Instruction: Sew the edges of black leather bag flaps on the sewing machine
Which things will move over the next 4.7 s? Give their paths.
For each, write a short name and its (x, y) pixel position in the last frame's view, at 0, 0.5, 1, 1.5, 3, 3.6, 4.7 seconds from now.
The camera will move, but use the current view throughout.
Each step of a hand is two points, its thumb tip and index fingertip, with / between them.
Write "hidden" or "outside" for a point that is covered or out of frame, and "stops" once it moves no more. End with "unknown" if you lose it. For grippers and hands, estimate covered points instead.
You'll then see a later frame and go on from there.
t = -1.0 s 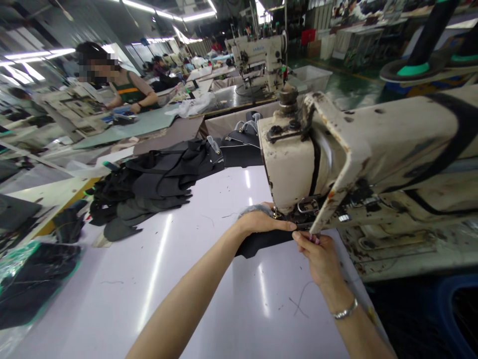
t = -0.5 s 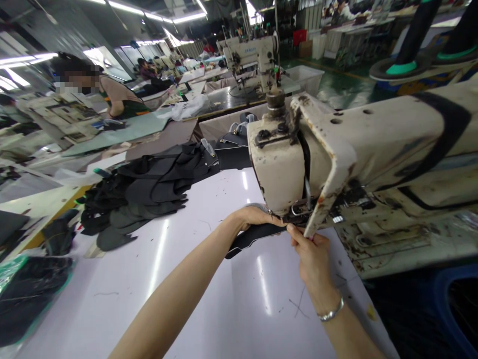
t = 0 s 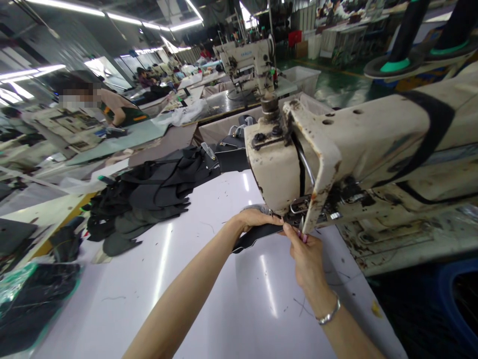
black leather bag flap with wrapped handle: (258, 231) (253, 236) (258, 263) (298, 275) (305, 281) (300, 275) (301, 277)
pink thread snips: (302, 236) (297, 233) (300, 233) (312, 234) (315, 240) (320, 248) (330, 244)
left hand: (285, 223)/(285, 221) (285, 222)/(286, 216) (285, 217)/(283, 215) (283, 223)/(285, 224) (285, 276)/(289, 263) (305, 267)/(306, 258) (289, 236)/(289, 234)
right hand: (284, 223)/(283, 237) (284, 220)/(286, 241) (283, 222)/(284, 237) (289, 226)/(298, 241) (290, 250)/(290, 250) (296, 256)/(297, 252) (303, 246)/(310, 261)

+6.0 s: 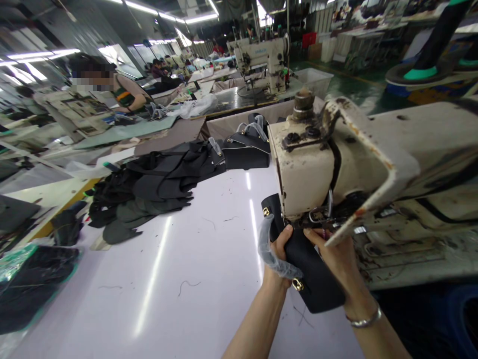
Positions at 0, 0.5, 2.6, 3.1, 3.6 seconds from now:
black leather bag flap with wrapped handle: (300, 257) (299, 255) (273, 236) stops
pink thread snips: (326, 233) (324, 233) (314, 232) stops
left hand: (294, 223)/(287, 214) (296, 223)/(294, 218) (287, 211)/(284, 208) (285, 207)/(282, 205) (287, 213)/(284, 215)
right hand: (306, 229)/(304, 242) (305, 228)/(304, 240) (293, 227)/(294, 234) stops

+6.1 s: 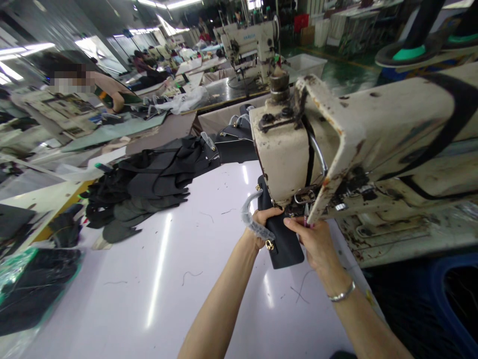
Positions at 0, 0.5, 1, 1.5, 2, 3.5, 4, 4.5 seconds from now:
black leather bag flap with wrapped handle: (278, 229) (288, 233) (288, 228) (286, 228) (284, 222) (272, 203) (268, 194) (265, 194)
pink thread snips: (308, 223) (325, 216) (325, 216) (327, 218) (325, 221) (313, 226) (310, 221) (299, 225)
right hand: (283, 220)/(287, 222) (303, 221)/(307, 224) (303, 217)/(312, 221) (304, 218)/(308, 219) (299, 220)/(300, 221) (292, 223)/(296, 237) (289, 215)/(293, 232) (280, 214)/(295, 237)

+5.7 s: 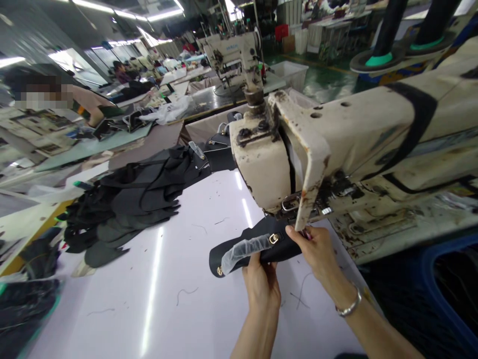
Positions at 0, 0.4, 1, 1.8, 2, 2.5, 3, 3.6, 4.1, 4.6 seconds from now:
black leather bag flap with wrapped handle: (254, 246) (253, 247) (244, 249) (242, 242) (245, 241) (249, 239) (249, 233) (245, 230) (243, 241) (255, 268)
pink thread snips: (306, 233) (305, 232) (305, 228) (308, 236) (306, 235) (305, 235) (305, 231) (291, 229) (292, 229) (297, 228)
left hand: (261, 241)/(256, 238) (268, 264)/(271, 273) (276, 232)/(275, 216) (282, 220)/(278, 221) (284, 220)/(281, 211) (284, 222)/(282, 214) (284, 224)/(282, 211) (280, 219)/(278, 219) (280, 216)/(279, 221) (279, 215)/(279, 220)
right hand: (287, 227)/(301, 245) (287, 229)/(302, 246) (285, 226)/(303, 240) (289, 232)/(290, 245) (289, 232)/(288, 243) (287, 227)/(285, 240) (284, 219)/(285, 237) (277, 216)/(271, 231) (277, 215)/(271, 232) (279, 218)/(278, 231)

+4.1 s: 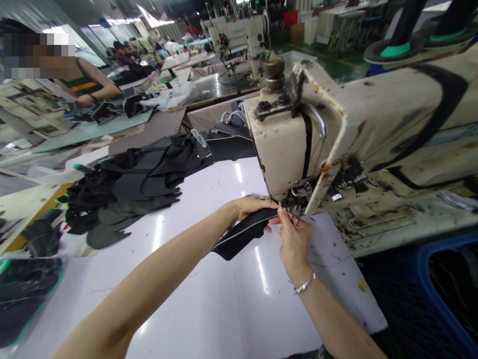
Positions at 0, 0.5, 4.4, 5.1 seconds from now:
black leather bag flap with wrapped handle: (245, 229) (255, 255) outside outside
pink thread snips: (294, 219) (298, 219) hidden outside
right hand: (280, 205)/(273, 222) (281, 208)/(280, 221) outside outside

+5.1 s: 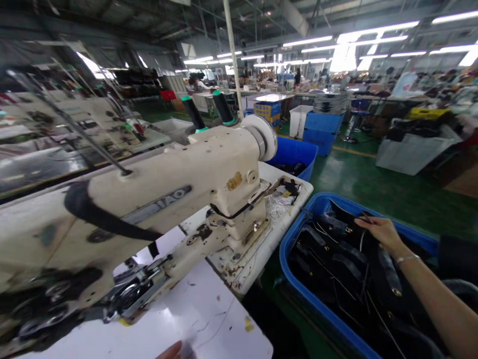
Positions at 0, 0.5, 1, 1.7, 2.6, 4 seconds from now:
black leather bag flap with wrapped handle: (342, 223) (320, 308) outside (98, 338) (103, 317) (90, 323)
pink thread snips: (367, 217) (349, 232) (192, 338) (149, 328) (146, 314) (132, 327)
small shaped black leather piece: (89, 320) (89, 320) (89, 320) outside (45, 340) (31, 348)
right hand: (355, 220)/(358, 220) (328, 253)/(329, 246) outside (108, 357)/outside (102, 337)/(127, 342) (92, 337)/(121, 350)

